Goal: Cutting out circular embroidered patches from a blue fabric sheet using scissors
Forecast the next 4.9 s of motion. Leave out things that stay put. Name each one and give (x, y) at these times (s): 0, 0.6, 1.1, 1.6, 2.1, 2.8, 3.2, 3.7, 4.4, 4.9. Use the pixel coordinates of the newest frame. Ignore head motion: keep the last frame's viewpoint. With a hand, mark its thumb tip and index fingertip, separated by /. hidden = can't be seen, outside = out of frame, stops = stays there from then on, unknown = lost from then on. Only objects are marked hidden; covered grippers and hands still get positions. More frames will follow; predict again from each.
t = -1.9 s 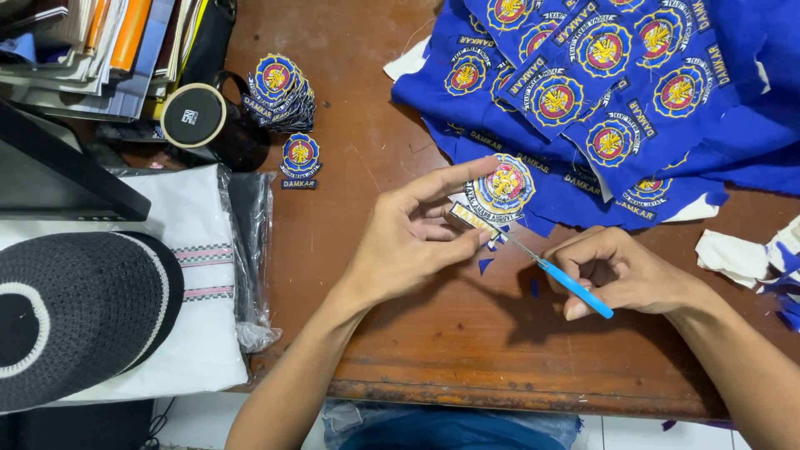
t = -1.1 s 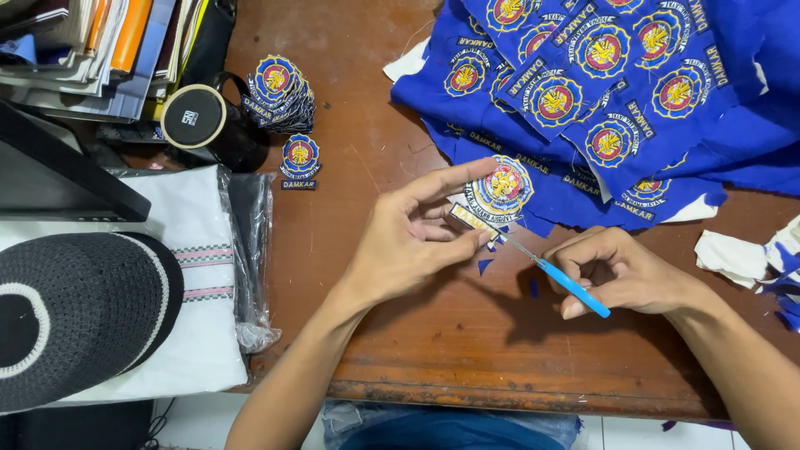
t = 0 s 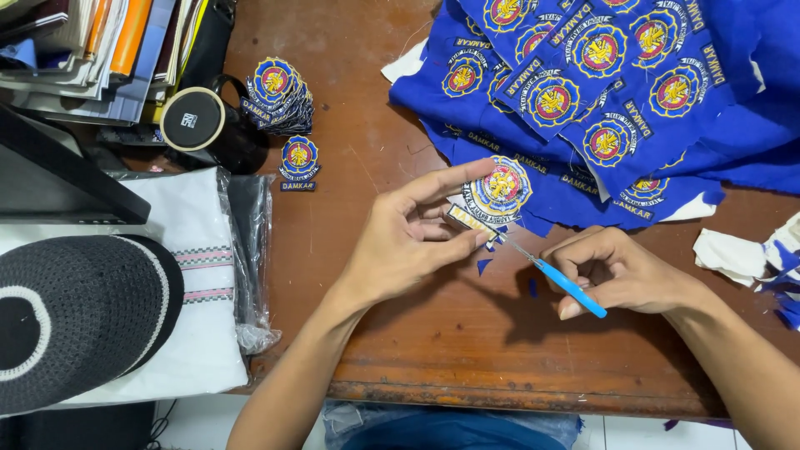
blue-handled scissors: (545, 269) (544, 268) (550, 261) (542, 232) (528, 249) (546, 241) (547, 241) (543, 238) (537, 237) (537, 238)
round embroidered DAMKAR patch: (495, 195) (495, 194) (488, 184) (470, 158) (465, 158) (460, 171) (434, 197) (437, 197) (442, 202) (442, 202)
left hand: (486, 238)/(492, 173) (486, 238)/(491, 173) (485, 230)/(480, 159) (471, 198)/(475, 162) (485, 204)/(471, 160) (490, 212)/(462, 140) (486, 202)/(481, 183) (484, 204)/(483, 184) (487, 212)/(487, 186) (489, 215)/(487, 189)
right hand: (554, 316)/(599, 293) (553, 316)/(598, 293) (556, 307)/(587, 295) (534, 267)/(551, 260) (515, 289)/(518, 289) (540, 284)/(564, 294) (542, 284)/(570, 267) (545, 271)/(584, 262) (540, 267)/(583, 260) (547, 263)/(585, 259)

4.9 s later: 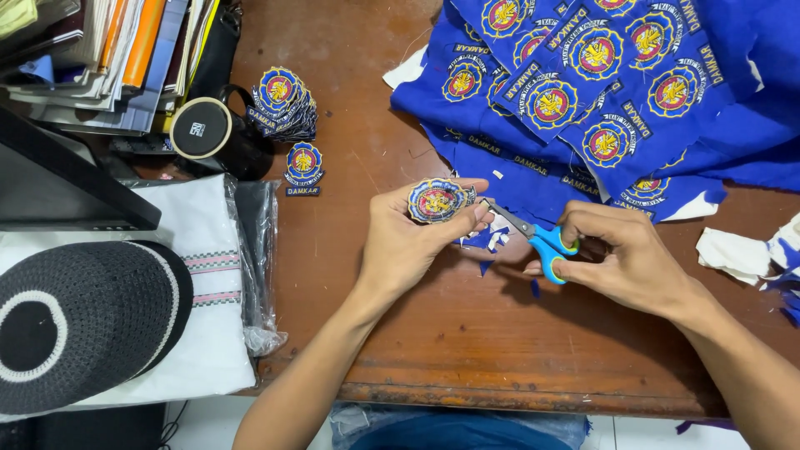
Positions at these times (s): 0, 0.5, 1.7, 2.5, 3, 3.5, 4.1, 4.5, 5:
blue-handled scissors: (535, 236) (538, 239) (541, 242) (530, 252) stops
round embroidered DAMKAR patch: (440, 201) (438, 200) (463, 220) (477, 229) stops
left hand: (486, 213)/(484, 187) (482, 205)/(482, 184) (484, 206)/(480, 185) (502, 206)/(490, 193) (493, 203)/(482, 192) (501, 202)/(491, 190) stops
right hand: (545, 260)/(582, 256) (532, 277)/(582, 264) (538, 285)/(569, 278) (520, 288)/(538, 289) (520, 289)/(541, 288) stops

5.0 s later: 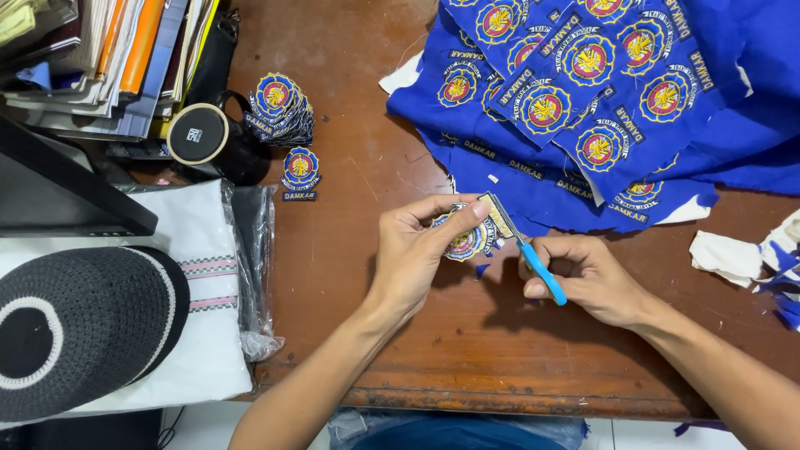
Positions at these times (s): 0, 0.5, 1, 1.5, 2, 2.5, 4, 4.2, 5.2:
blue-handled scissors: (526, 250) (524, 248) (525, 248) (526, 249) (534, 243) (527, 250) (546, 219) (547, 216) (541, 233)
round embroidered DAMKAR patch: (471, 231) (471, 232) (473, 231) (475, 234) (471, 232) (469, 230) (489, 254) (487, 257) (452, 227)
left hand: (497, 207)/(487, 196) (498, 210)/(487, 198) (499, 207)/(491, 194) (502, 214)/(493, 203) (496, 207)/(487, 195) (498, 206)/(488, 192) (517, 243)/(512, 228) (508, 247)/(506, 234) (480, 216)/(479, 203)
right hand: (515, 288)/(542, 291) (515, 291)/(542, 292) (515, 285)/(540, 290) (515, 290)/(542, 291) (518, 282)/(546, 289) (522, 291)/(548, 292) (522, 251)/(552, 260) (521, 250)/(556, 258) (543, 263)/(555, 253)

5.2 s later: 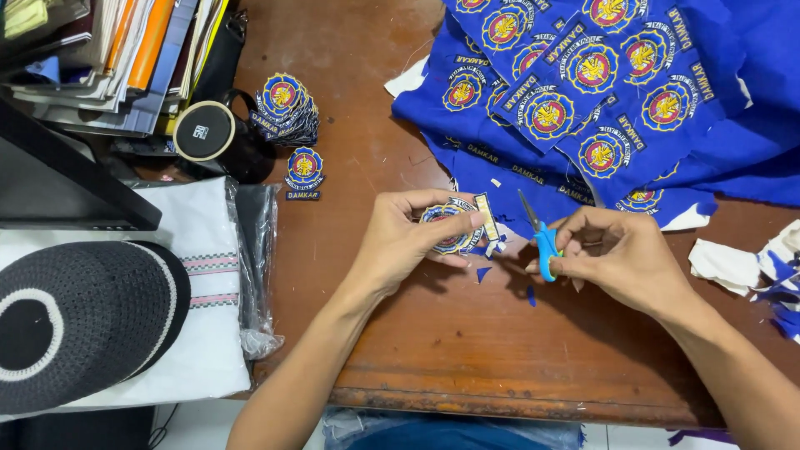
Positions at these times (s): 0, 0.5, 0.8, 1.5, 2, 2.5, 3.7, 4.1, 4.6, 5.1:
blue-handled scissors: (542, 236) (531, 247) (536, 253) (523, 257) stops
round embroidered DAMKAR patch: (455, 228) (454, 225) (459, 226) (459, 227) (458, 228) (459, 228) (439, 204) stops
left hand: (483, 217)/(482, 205) (481, 213)/(481, 207) (484, 212)/(486, 200) (488, 206)/(483, 197) (490, 206)/(486, 199) (490, 207)/(486, 198) (480, 211)/(466, 188) stops
right hand: (543, 266)/(556, 256) (534, 286)/(541, 277) (536, 298)/(544, 284) (517, 296)/(532, 291) (517, 296)/(532, 291) (518, 290)/(534, 291) (521, 303)/(537, 292) stops

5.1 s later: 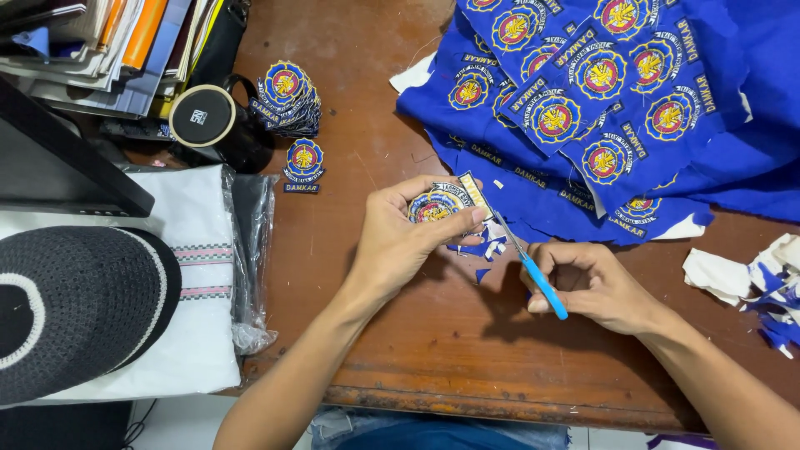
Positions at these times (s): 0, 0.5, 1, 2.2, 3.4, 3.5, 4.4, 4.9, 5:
blue-handled scissors: (529, 264) (525, 260) (530, 257) (522, 244) (533, 231) (540, 218) (550, 218) (561, 211) (560, 210)
round embroidered DAMKAR patch: (442, 206) (445, 207) (444, 207) (455, 216) (423, 189) (432, 185) (507, 235) (526, 252) (522, 250)
left hand: (487, 215)/(473, 190) (488, 217)/(473, 192) (489, 216)/(474, 191) (502, 219)/(498, 214) (438, 169)/(444, 187) (440, 176)/(459, 170) (520, 247)/(530, 200) (520, 242)/(545, 233) (523, 236)/(536, 222)
right hand: (526, 306)/(544, 300) (522, 304)/(545, 301) (520, 300)/(545, 301) (534, 261)/(564, 251) (546, 251)/(584, 234) (546, 245)/(588, 230) (548, 254)/(568, 245) (545, 255)/(574, 251) (548, 253)/(575, 249)

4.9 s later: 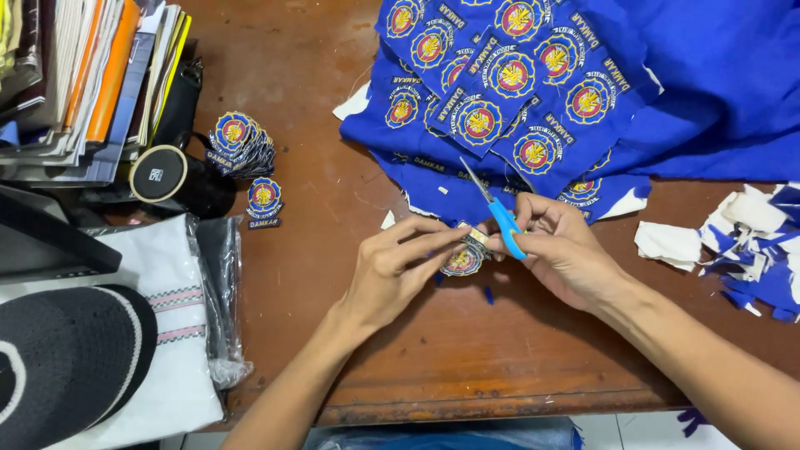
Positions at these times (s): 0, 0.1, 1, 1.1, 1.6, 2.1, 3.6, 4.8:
blue-handled scissors: (495, 209) (497, 207) (501, 209) (501, 210) (503, 206) (509, 205) (482, 243) (477, 243)
round embroidered DAMKAR patch: (465, 252) (463, 252) (471, 255) (470, 257) (473, 248) (471, 241) (430, 214) (436, 229)
left hand: (455, 244)/(471, 232) (456, 238)/(463, 223) (442, 228)/(446, 223) (444, 230)/(451, 225) (406, 209)/(412, 207) (452, 258)/(453, 234) (408, 212)/(413, 216) (420, 217)/(425, 222)
right hand: (488, 253)/(514, 245) (494, 250)/(518, 242) (491, 244)/(517, 237) (489, 246)/(517, 239) (503, 249)/(522, 236) (502, 242)/(527, 232) (507, 272)/(529, 248) (498, 266)/(528, 252)

